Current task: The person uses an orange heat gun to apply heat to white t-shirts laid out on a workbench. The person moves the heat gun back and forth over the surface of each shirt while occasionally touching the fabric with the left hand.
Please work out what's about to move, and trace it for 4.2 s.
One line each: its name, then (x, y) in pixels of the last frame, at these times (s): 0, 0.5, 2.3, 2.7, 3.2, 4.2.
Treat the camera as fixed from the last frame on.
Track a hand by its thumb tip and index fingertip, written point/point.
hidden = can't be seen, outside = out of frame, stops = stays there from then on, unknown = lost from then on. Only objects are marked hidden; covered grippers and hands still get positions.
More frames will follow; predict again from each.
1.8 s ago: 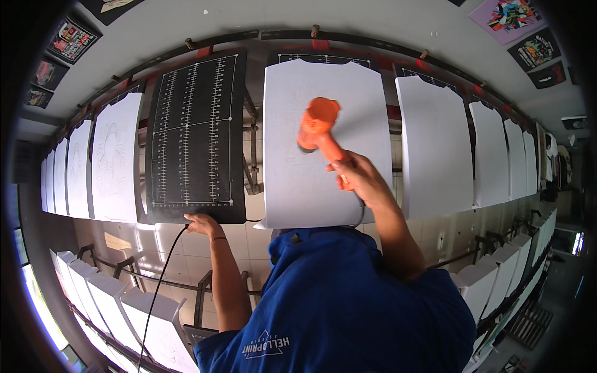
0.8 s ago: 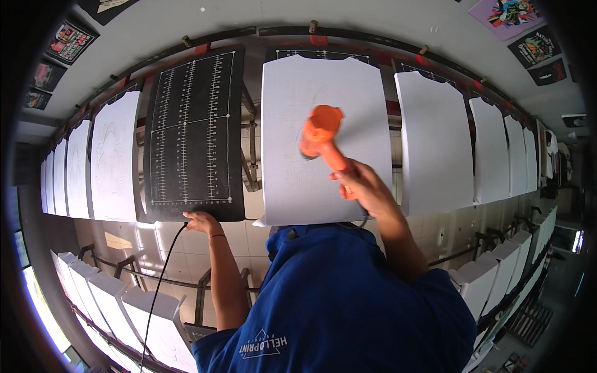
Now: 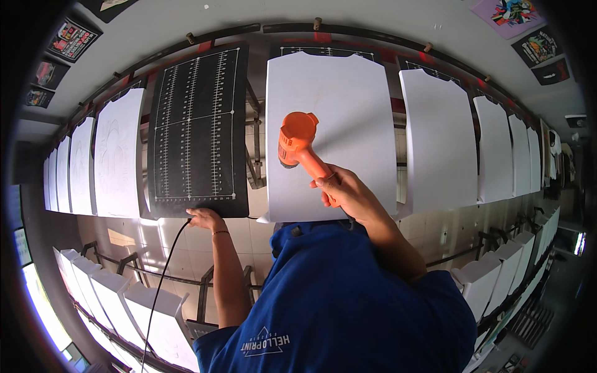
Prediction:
orange heat gun: (300, 145) (296, 173) (360, 139) (375, 134) (384, 144) (405, 162)
black power cord: (177, 238) (179, 238) (176, 237) (178, 236) (178, 233) (207, 252)
left hand: (186, 208)/(193, 217) (187, 209)/(194, 215) (187, 208)/(192, 218) (188, 206)/(191, 218) (189, 206)/(193, 218) (219, 226)/(231, 229)
right hand: (321, 179)/(314, 170) (324, 203)/(317, 192) (371, 179)/(366, 175) (381, 172)/(376, 172) (388, 179)/(382, 175) (418, 192)/(408, 188)

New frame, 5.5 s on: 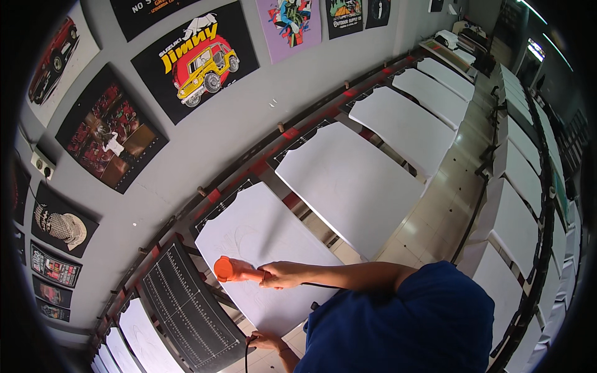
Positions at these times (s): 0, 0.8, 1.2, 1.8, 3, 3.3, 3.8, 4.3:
orange heat gun: (235, 270) (374, 162) (319, 134) (299, 147) (313, 137) (322, 143) (315, 165) (332, 156)
black power cord: (247, 349) (304, 365) (338, 321) (313, 340) stops
left hand: (252, 334)/(249, 336) (304, 343)/(303, 345) (338, 301)/(345, 299) (308, 321)/(318, 315) stops
right hand: (262, 285)/(266, 280) (396, 177)/(388, 183) (338, 139)/(345, 146) (318, 154)/(323, 159) (332, 145)/(336, 151) (341, 150)/(346, 155) (340, 168)/(343, 174) (356, 158)/(359, 163)

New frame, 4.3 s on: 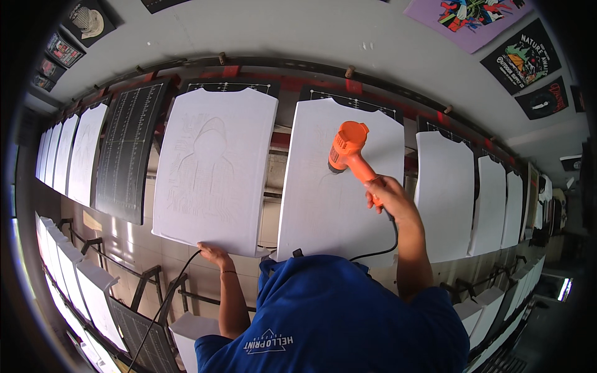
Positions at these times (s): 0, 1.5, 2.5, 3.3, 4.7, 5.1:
orange heat gun: (350, 151) (394, 134) (398, 137) (406, 157) (319, 182) (350, 170)
black power cord: (187, 264) (163, 254) (162, 252) (162, 251) (173, 256) (172, 253)
left hand: (197, 243)/(210, 249) (180, 232)/(184, 244) (179, 231)/(182, 245) (178, 230)/(182, 245) (186, 229)/(193, 238) (187, 229)/(193, 237)
right hand: (365, 182)/(365, 187) (400, 158)/(396, 164) (404, 161)/(400, 167) (408, 183)/(404, 190) (338, 212)/(337, 218) (359, 203)/(358, 208)

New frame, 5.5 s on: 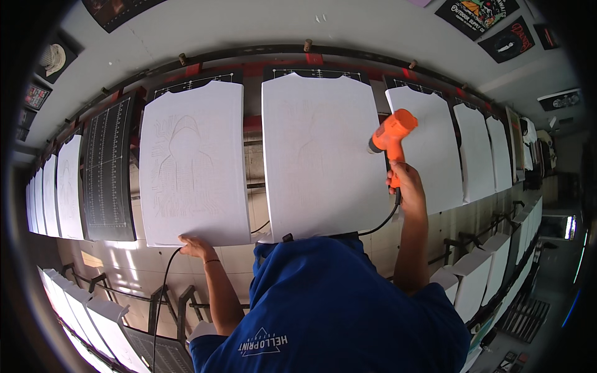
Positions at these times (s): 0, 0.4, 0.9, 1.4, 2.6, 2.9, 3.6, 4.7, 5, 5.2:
orange heat gun: (393, 139) (299, 146) (397, 151) (311, 157) (378, 164) (388, 168) (300, 200) (353, 157) (358, 174) (368, 163)
right hand: (392, 160)/(389, 168) (320, 177)/(320, 184) (396, 173)/(391, 180) (331, 188)/(330, 195) (391, 195)/(387, 200) (396, 198)/(391, 202) (331, 225)/(331, 227) (369, 194)/(367, 198) (382, 202)/(380, 205) (384, 198)/(382, 201)

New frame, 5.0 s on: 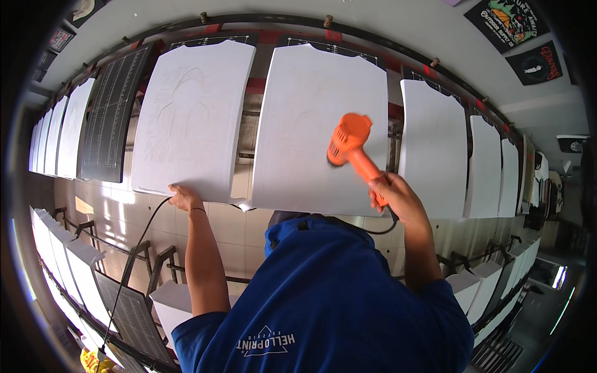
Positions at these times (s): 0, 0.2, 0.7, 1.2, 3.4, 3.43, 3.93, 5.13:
orange heat gun: (351, 145) (363, 135) (369, 157) (386, 159) (488, 109) (486, 108) (465, 102) (459, 98)
black power cord: (157, 211) (156, 210) (155, 213) (156, 212) (289, 256) (288, 259) (285, 268) (522, 234)
left hand: (170, 183)/(177, 194) (169, 183)/(178, 195) (169, 183)/(177, 195) (169, 183)/(177, 194) (299, 235)/(308, 236) (297, 238)/(306, 238) (294, 250)/(298, 250) (540, 217)/(548, 210)
right hand: (371, 180)/(370, 184) (374, 176)/(373, 181) (390, 190)/(387, 196) (396, 198)/(392, 203) (493, 128)/(483, 130) (490, 124)/(481, 127) (472, 119)/(466, 123) (465, 117)/(459, 120)

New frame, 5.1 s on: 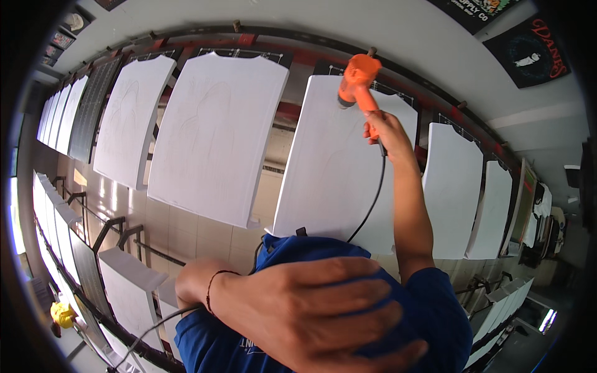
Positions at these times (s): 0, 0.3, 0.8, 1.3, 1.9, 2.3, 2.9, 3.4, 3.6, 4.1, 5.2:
orange heat gun: (359, 86) (347, 111) (368, 118) (391, 102) (412, 107) (424, 119) (420, 137) (429, 156) (410, 153) (418, 176) (364, 138)
black power cord: (173, 315) (179, 301) (248, 291) (240, 268) (241, 256) (242, 255) (243, 254) (244, 250) (244, 256) (237, 249) (246, 261)
left hand: (408, 330)/(432, 330) (387, 342)/(413, 349) (278, 209)/(282, 204) (219, 179)/(217, 173) (194, 172)/(181, 168) (190, 181)/(174, 180) (208, 175)/(188, 173) unknown
right hand: (366, 112)/(364, 119) (367, 141)/(362, 147) (385, 150)/(382, 157) (399, 129)/(395, 137) (414, 134)/(408, 142) (424, 142)/(418, 148) (421, 163)/(415, 170) (422, 182)/(416, 188) (413, 185)/(406, 192) (422, 205)/(414, 211) (369, 176)/(366, 182)

